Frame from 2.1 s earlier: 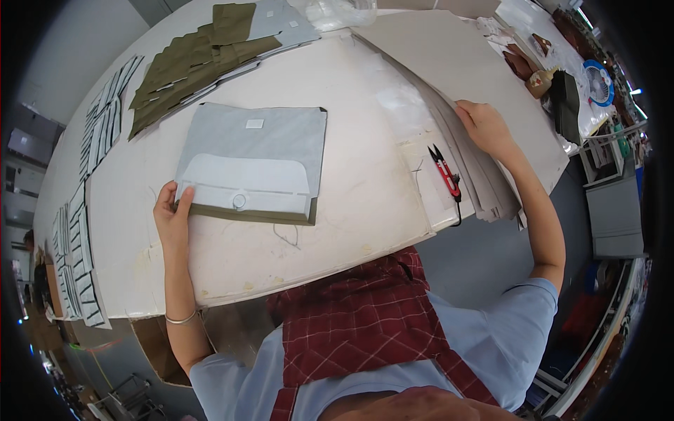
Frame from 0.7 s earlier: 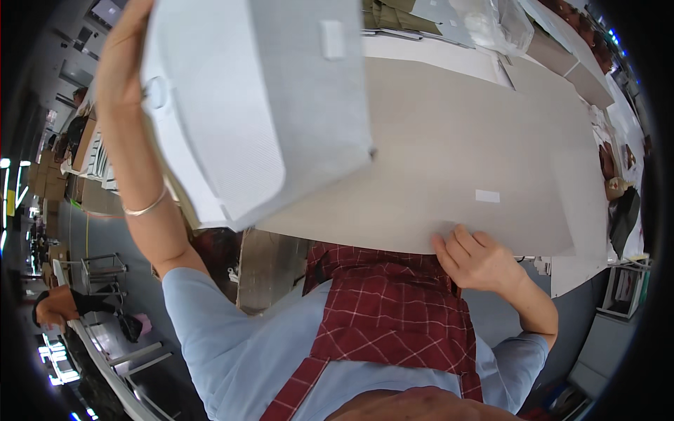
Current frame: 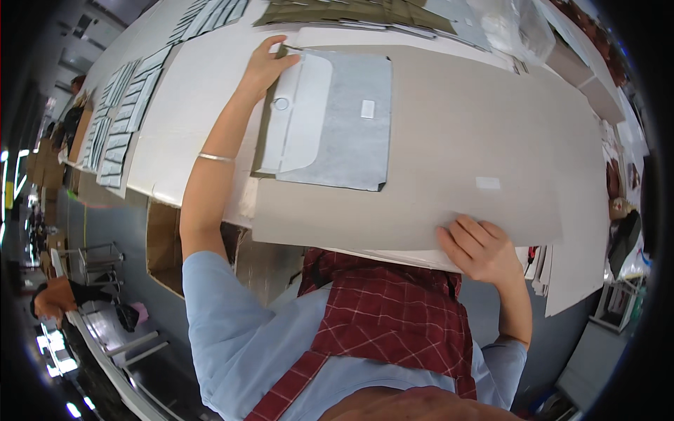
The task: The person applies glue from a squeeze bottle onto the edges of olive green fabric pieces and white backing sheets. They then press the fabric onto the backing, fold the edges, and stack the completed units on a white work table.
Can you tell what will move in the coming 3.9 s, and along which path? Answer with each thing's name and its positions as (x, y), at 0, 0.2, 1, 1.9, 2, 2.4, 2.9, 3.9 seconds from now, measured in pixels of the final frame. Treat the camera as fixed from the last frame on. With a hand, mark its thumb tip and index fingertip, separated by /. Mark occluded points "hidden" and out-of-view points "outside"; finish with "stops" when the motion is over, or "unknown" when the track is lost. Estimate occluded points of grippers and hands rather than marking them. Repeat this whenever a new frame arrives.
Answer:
large grey cardboard sheet: (411, 149) (414, 165) stops
olive fabric panel with grey-white backing: (324, 118) (326, 116) (343, 121) stops
left hand: (297, 60)/(284, 40) (286, 53)/(272, 24) outside (381, 3)/outside (391, 11)/outside (402, 18)/(384, 0) (406, 12)/outside (390, 2)/outside
right hand: (451, 246)/(445, 233) (481, 200)/(490, 181) (582, 202)/(584, 197) (469, 61)/(465, 44) (451, 35)/(449, 26) outside outside unknown

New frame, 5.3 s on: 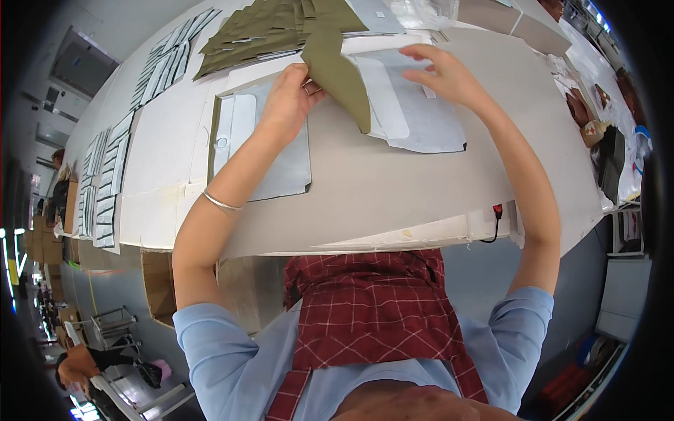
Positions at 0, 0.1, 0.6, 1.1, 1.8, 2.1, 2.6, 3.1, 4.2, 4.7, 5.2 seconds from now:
olive fabric panel with grey-white backing: (384, 97) (373, 93) (318, 88) (351, 100) (403, 81) (398, 84) (254, 139) (263, 133) (250, 141) stops
olive fabric panel with grey-white backing: hidden hidden hidden hidden hidden hidden hidden hidden outside (344, 51) (378, 105)
left hand: (305, 64)/(323, 65) (290, 56)/(312, 55) (241, 18)/(258, 20) (268, 27)/(281, 32) (306, 52)/(297, 16) (344, 103)/(330, 97) (259, 188)/(250, 211) (272, 209)/(262, 168) (251, 208)/(238, 164) (368, 108)/(329, 43) (354, 80)/(355, 66)
right hand: (409, 74)/(405, 54) (385, 60)/(381, 33) (391, 35)/(380, 28) (421, 41)/(408, 32) (487, 40)/(478, 13) (489, 8)/outside (276, 75)/(264, 57) (272, 97)/(262, 83) outside (358, 47)/(343, 34) outside

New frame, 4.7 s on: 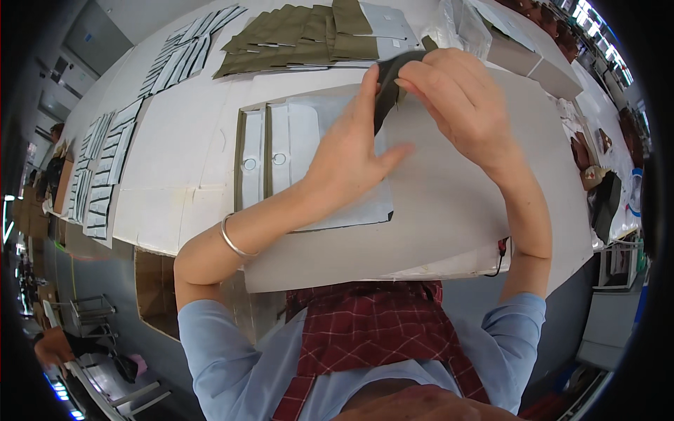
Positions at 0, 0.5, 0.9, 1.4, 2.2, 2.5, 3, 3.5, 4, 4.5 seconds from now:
olive fabric panel with grey-white backing: (392, 84) (424, 148) (395, 112) (443, 146) (355, 153) stops
olive fabric panel with grey-white backing: hidden hidden hidden hidden (365, 20) (365, 20) (365, 20) (369, 16) (393, 2) outside
left hand: (407, 145)/(380, 74) (418, 128)/(411, 107) (343, 62)/(309, 25) (393, 213)/(389, 231) (310, 222)/(311, 204) (308, 216)/(310, 201) (303, 172)/(305, 155) (355, 86)/(341, 56) (377, 77)/(349, 57) (375, 76)/(351, 57)
right hand: (417, 90)/(411, 76) (428, 39)/(422, 18) (483, 128)/(485, 114) (410, 36)/(407, 24) (356, 52)/(356, 47) (359, 40)/(363, 34) outside (353, 34)/(359, 34) outside unknown

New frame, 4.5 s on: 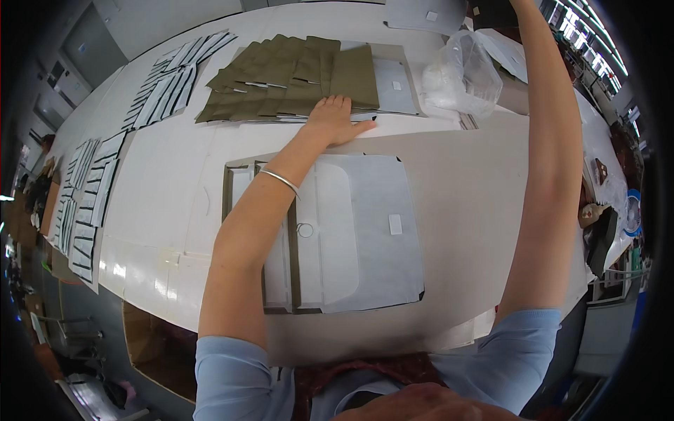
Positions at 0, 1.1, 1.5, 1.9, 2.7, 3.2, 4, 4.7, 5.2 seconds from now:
olive fabric panel with grey-white backing: (453, 13) (627, 192) (508, 270) (466, 316) (395, 330) (482, 282) (387, 247) stops
olive fabric panel with grey-white backing: hidden (481, 247) (492, 301) (492, 301) (492, 301) (492, 301) (492, 301) (491, 248) (486, 246)
left hand: (374, 125)/(346, 99) (455, 230)/(444, 224) (514, 298)/(493, 186) (449, 291)/(458, 252) (329, 263)/(314, 142) (410, 279)/(400, 263) (359, 309)/(354, 305) (407, 324)/(401, 320) (433, 297)/(448, 264)

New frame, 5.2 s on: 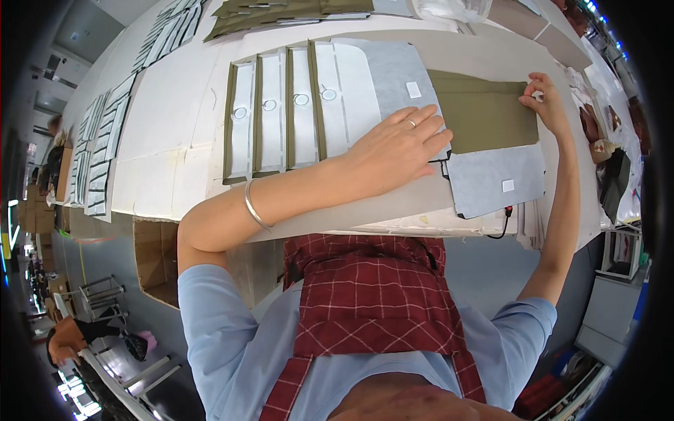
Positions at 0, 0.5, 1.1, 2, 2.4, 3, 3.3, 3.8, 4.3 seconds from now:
olive fabric panel with grey-white backing: (490, 142) (542, 91) (511, 99) (523, 93) (564, 132) (492, 117) (475, 112) (397, 96) (422, 119)
left hand: (432, 175)/(445, 139) (445, 139)/(439, 58) (452, 54)/(443, 40) (504, 201)/(524, 201) (507, 71)/(507, 45) (445, 105)/(443, 97) (428, 140)/(424, 157) (358, 235)/(350, 243) (340, 245)/(344, 233)

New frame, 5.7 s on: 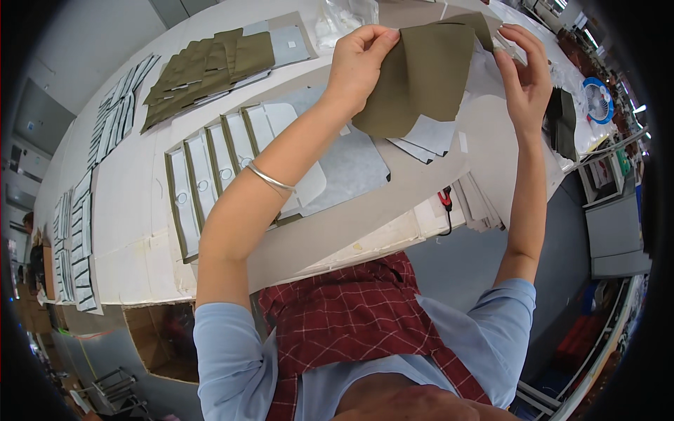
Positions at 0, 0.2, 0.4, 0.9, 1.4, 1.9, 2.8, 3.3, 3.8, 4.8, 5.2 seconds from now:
olive fabric panel with grey-white backing: (432, 79) (440, 86) (439, 101) (536, 130) (509, 125) (434, 100) (308, 144) (321, 153) stops
olive fabric panel with grey-white backing: (427, 139) (420, 144) (418, 152) (397, 113) (381, 180) (381, 180) (381, 180) (381, 180) (407, 136) (492, 136) (493, 125)
left hand: (395, 33)/(400, 42) (407, 45)/(408, 52) (420, 42)/(423, 55) (375, 55)/(372, 61) (426, 108)/(422, 78) (396, 100)/(378, 64) (310, 189)/(332, 212) (306, 214)/(309, 212) (309, 177)/(300, 140) (370, 91)/(331, 62) (364, 106)/(371, 106)
right hand: (499, 51)/(499, 33) (482, 61)/(483, 42) (474, 73)/(469, 57) (545, 74)/(547, 50) (508, 63)/(511, 45) (447, 2)/outside (286, 106)/(276, 97) (361, 69)/(356, 59) (426, 88)/(432, 71) (462, 5)/(452, 4) (462, 1)/outside

